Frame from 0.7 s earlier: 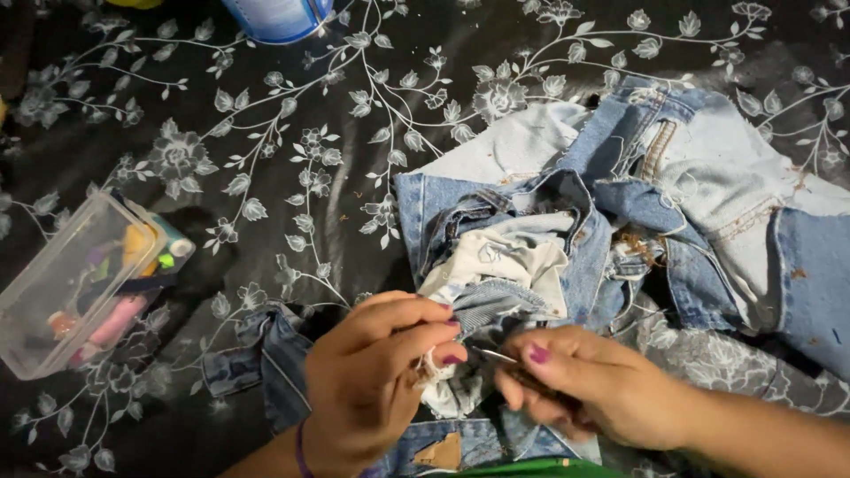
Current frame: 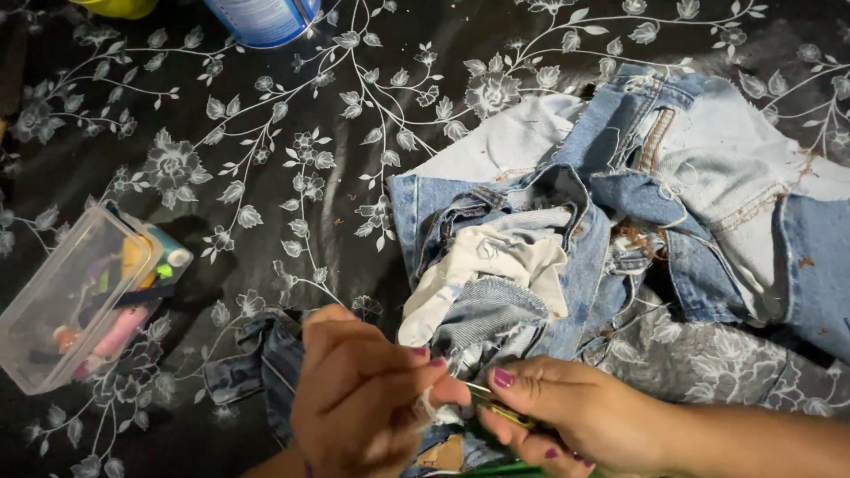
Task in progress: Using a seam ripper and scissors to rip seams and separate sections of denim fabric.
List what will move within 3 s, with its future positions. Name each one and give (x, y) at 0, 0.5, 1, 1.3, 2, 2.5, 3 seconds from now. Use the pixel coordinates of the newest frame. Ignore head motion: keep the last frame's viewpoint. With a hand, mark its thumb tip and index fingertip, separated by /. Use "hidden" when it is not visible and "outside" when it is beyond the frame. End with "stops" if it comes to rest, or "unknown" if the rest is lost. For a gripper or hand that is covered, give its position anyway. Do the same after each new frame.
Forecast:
small metal thread snips: (511, 413) (503, 391) (502, 391) (515, 391) (505, 389) (503, 389) (498, 383)
left hand: (477, 383)/(441, 369) (494, 401)/(472, 403) (486, 414)/(466, 407) (469, 420)/(461, 402) (488, 419)/(461, 407) (486, 413)/(458, 408) (481, 406)/(438, 404)
right hand: (491, 376)/(503, 440) (495, 358)/(513, 429) (501, 358)/(521, 424) (511, 361)/(511, 420) (510, 371)/(519, 429) (507, 378)/(527, 435) (510, 373)/(535, 429)

